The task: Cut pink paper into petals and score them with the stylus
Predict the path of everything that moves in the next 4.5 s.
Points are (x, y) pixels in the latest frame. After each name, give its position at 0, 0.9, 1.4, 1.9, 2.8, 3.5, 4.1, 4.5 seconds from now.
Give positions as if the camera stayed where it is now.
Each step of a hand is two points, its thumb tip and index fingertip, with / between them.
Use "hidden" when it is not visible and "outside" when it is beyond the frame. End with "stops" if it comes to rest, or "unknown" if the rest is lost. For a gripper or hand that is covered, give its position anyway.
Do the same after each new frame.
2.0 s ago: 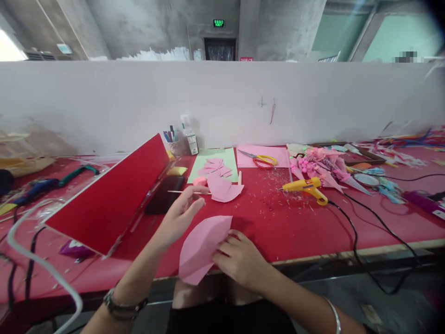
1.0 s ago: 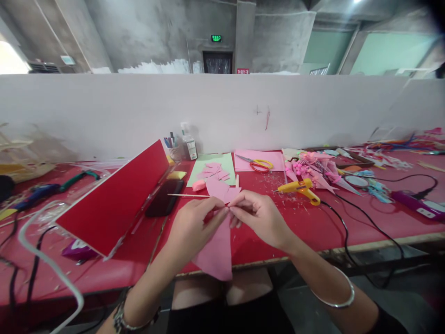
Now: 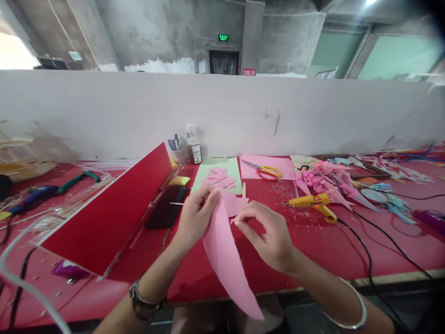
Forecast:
pink fan-shaped paper: (227, 255) (217, 214) (227, 206) (234, 216) (237, 218) (238, 220) (239, 222) (241, 223)
left hand: (217, 191)/(216, 204) (196, 188)/(194, 186) (216, 198)/(218, 196) (231, 211)/(232, 214) (236, 211)/(235, 224) (238, 213)/(238, 226) (242, 220)/(239, 230) (242, 221)/(238, 233)
right hand: (240, 223)/(237, 227) (235, 201)/(225, 194) (252, 208)/(238, 196) (242, 205)/(246, 212) (240, 206)/(237, 209) (241, 205)/(239, 212) (242, 206)/(247, 217) (247, 201)/(249, 217)

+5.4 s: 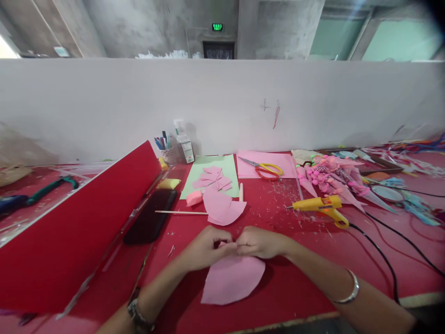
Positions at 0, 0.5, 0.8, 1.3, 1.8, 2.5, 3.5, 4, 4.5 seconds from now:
pink fan-shaped paper: (233, 276) (232, 261) (223, 245) (221, 242) (223, 243) (222, 216) (226, 223) (224, 226) (239, 236)
left hand: (234, 241)/(223, 255) (229, 233)/(221, 245) (218, 221)/(206, 232) (220, 222)/(220, 226) (209, 220)/(209, 228) (217, 225)/(214, 233) (228, 245)/(225, 253) (232, 247)/(220, 255) (202, 232)/(194, 261)
right hand: (233, 251)/(250, 257) (240, 236)/(241, 240) (246, 224)/(248, 228) (232, 228)/(240, 235) (233, 225)/(245, 234) (240, 207)/(233, 210) (226, 239)/(229, 237) (229, 235)/(231, 239) (267, 215)/(274, 230)

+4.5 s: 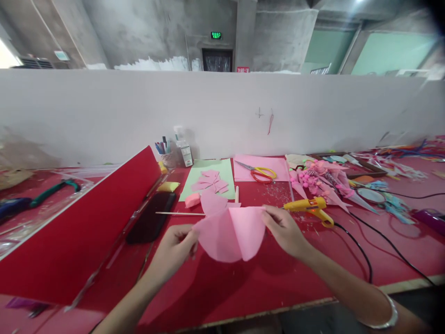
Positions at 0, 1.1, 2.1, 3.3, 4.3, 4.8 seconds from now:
pink fan-shaped paper: (233, 233) (245, 269) (273, 278) (228, 249) (249, 272) (248, 267)
pink paper wedge: hidden hidden (237, 278) (215, 217) stops
left hand: (200, 229)/(192, 255) (222, 261)/(233, 245) (221, 261)/(234, 244) (217, 252)/(220, 229) (241, 289)/(250, 276) (236, 288)/(244, 277)
right hand: (258, 214)/(263, 228) (266, 257)/(259, 255) (293, 279)/(284, 282) (237, 254)/(228, 233) (269, 284)/(266, 279) (269, 282)/(266, 280)

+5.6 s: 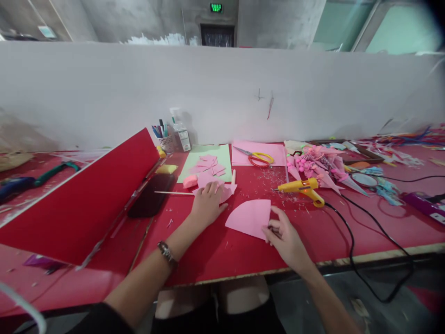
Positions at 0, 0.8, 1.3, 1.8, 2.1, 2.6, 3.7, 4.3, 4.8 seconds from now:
pink fan-shaped paper: (251, 218) (246, 221) (236, 227) (236, 227) (236, 227) (236, 227) (236, 227) (236, 218) (230, 217)
pink paper wedge: (211, 191) (188, 178) (189, 174) stops
curved pink paper cutouts: (224, 191) (193, 177) (205, 179) stops
cream stylus: (234, 177) (234, 177) (234, 177) (234, 177) (231, 182) (236, 186) (255, 213) (254, 206) (232, 203)
left hand: (225, 202)/(225, 186) (184, 172)/(189, 162) (208, 193)/(211, 180) (219, 210)/(226, 198) (212, 198)/(217, 194) (221, 200)/(217, 193) (228, 270)/(241, 252) (230, 242)/(241, 227) (231, 254)/(243, 235)
right hand: (264, 226)/(266, 210) (260, 230)/(263, 204) (254, 234)/(245, 228) (236, 189)/(228, 188) (227, 188)/(227, 184) (225, 190)/(227, 193) (247, 218)/(237, 214) (245, 209)/(237, 203) (223, 207)/(226, 211)

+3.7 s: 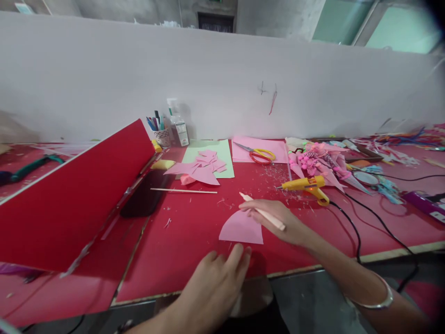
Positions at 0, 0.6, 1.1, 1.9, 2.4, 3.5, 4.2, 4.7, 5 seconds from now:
pink fan-shaped paper: (242, 229) (240, 217) (236, 217) stops
cream stylus: (264, 212) (259, 204) (236, 199) (232, 205) (235, 203) (264, 197) (280, 199) (243, 207) (239, 209)
left hand: (232, 273)/(246, 253) (233, 242)/(244, 226) (234, 255)/(247, 235) (235, 259)/(247, 240) (238, 255)/(247, 236) (239, 252)/(247, 231) (238, 254)/(247, 232) (241, 255)/(247, 234) (241, 258)/(246, 237)
right hand: (254, 217)/(243, 214) (251, 208)/(242, 202) (226, 205)/(229, 209) (223, 212)/(227, 216) (225, 210)/(230, 215) (253, 199)/(255, 208) (270, 199)/(273, 207) (234, 210)/(240, 212) (230, 210)/(238, 215)

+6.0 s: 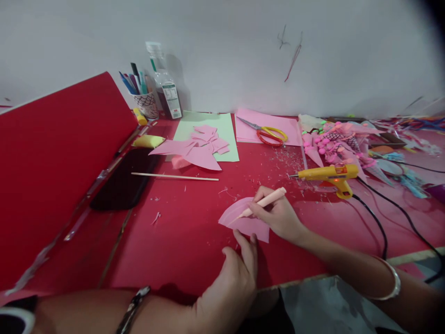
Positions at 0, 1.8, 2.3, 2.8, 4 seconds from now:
cream stylus: (263, 203) hidden hidden (317, 239) (248, 186)
left hand: (253, 261)/(257, 237) (249, 267)/(254, 240) (248, 263)/(254, 237) (242, 254)/(248, 232) (243, 245)/(250, 222)

